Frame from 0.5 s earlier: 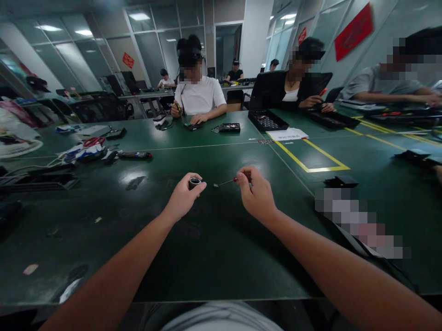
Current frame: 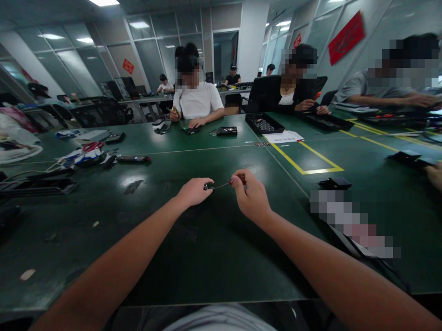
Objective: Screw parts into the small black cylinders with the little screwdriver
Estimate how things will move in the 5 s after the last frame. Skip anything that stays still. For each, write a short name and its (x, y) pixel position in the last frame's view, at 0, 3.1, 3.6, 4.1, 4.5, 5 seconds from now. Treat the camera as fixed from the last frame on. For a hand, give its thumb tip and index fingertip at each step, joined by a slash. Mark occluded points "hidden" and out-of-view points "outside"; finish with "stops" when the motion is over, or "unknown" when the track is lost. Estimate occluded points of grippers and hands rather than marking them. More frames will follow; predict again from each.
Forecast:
small red-handled screwdriver: (229, 183) (223, 193) (224, 193) (231, 201) (229, 198) (229, 185)
small black cylinder with silver rim: hidden hidden (91, 202) (203, 186) (208, 193) (209, 193)
right hand: (234, 178)/(231, 180) (225, 185)/(224, 189) (225, 184)/(224, 187) (223, 185)/(230, 194) (229, 182)/(228, 187) (234, 178)/(231, 178)

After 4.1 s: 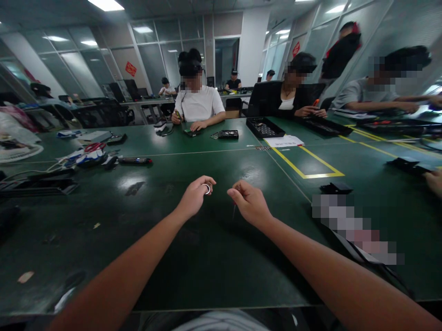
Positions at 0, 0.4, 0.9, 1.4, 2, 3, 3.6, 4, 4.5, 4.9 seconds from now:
small red-handled screwdriver: (235, 204) (232, 201) (232, 188) (230, 190) (230, 193) (231, 192) (230, 188) (230, 188) (231, 188) (237, 185)
small black cylinder with silver rim: (207, 188) (211, 196) (212, 196) (212, 196) (212, 196) (213, 199) (210, 194) stops
left hand: (206, 190)/(214, 184) (214, 201)/(218, 191) (217, 200)/(220, 188) (217, 202)/(219, 189) (217, 202)/(219, 191) (219, 205)/(221, 194) (217, 202)/(218, 189) stops
right hand: (227, 188)/(233, 197) (233, 185)/(231, 190) (238, 181)/(235, 181) (235, 184)/(232, 182) (234, 187)/(227, 183) (239, 184)/(232, 180) (239, 184)/(234, 178) (237, 184)/(233, 177) (237, 182)/(235, 177) (247, 172)/(243, 179)

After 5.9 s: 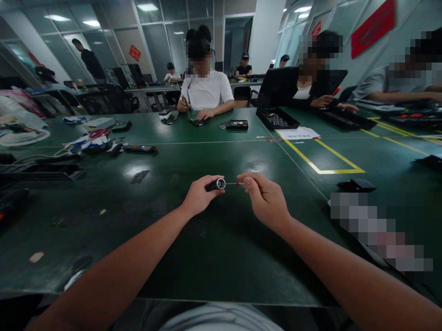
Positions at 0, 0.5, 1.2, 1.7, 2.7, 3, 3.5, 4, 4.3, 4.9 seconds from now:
small red-handled screwdriver: (239, 184) (239, 185) (238, 185) (238, 186) (246, 179) (244, 176) (239, 178) (239, 182) (239, 178) (244, 179)
right hand: (246, 179)/(237, 179) (244, 179)/(236, 177) (241, 182)/(235, 177) (244, 179)/(241, 178) (256, 164)/(250, 174) (257, 164)/(251, 170) (249, 173)/(242, 176) (246, 176)/(240, 177) (247, 175)/(242, 174) (254, 166)/(249, 172)

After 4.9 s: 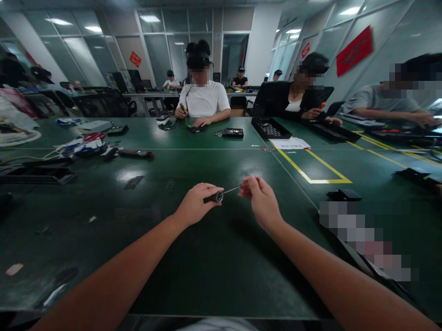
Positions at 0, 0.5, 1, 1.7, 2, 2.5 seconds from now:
small black cylinder with silver rim: (215, 197) (214, 194) (214, 197) (200, 183) (216, 200) (219, 202)
left hand: (220, 202)/(224, 188) (219, 201)/(222, 188) (220, 204)/(222, 190) (209, 183)/(210, 180) (224, 205)/(226, 204) (226, 205)/(225, 206)
right hand: (249, 175)/(244, 181) (251, 175)/(246, 180) (243, 183)/(240, 186) (248, 179)/(244, 182) stops

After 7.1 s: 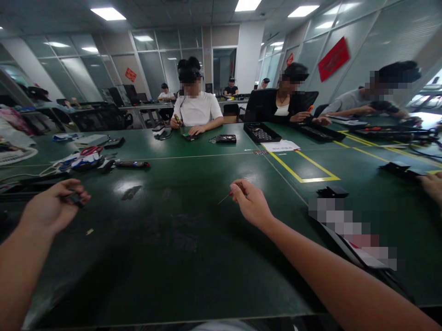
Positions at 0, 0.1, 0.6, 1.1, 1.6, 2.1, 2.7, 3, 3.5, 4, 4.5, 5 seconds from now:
small black cylinder with silver rim: hidden (115, 191) (212, 200) (207, 197) stops
right hand: (232, 186)/(230, 189) (231, 187)/(229, 191) (234, 185)/(232, 182) (231, 191)/(229, 187) (228, 196)/(224, 194) (230, 196)/(222, 190) (230, 193)/(224, 189) (227, 195)/(222, 186) (230, 191)/(224, 186) stops

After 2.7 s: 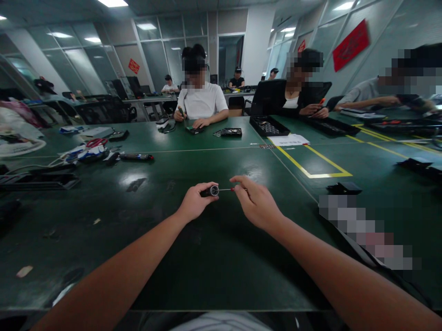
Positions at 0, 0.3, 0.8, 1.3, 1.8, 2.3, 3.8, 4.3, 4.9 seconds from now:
small red-handled screwdriver: (231, 189) (230, 189) (233, 190) (233, 189) (233, 189) (232, 188) (238, 182) (234, 187) (233, 187)
right hand: (236, 186)/(229, 182) (233, 189)/(227, 179) (236, 184)/(230, 179) (237, 183)/(232, 176) (237, 184)/(235, 185) (237, 182)/(233, 187) (245, 173)/(242, 177) (235, 183)/(236, 184) (234, 186)/(234, 185)

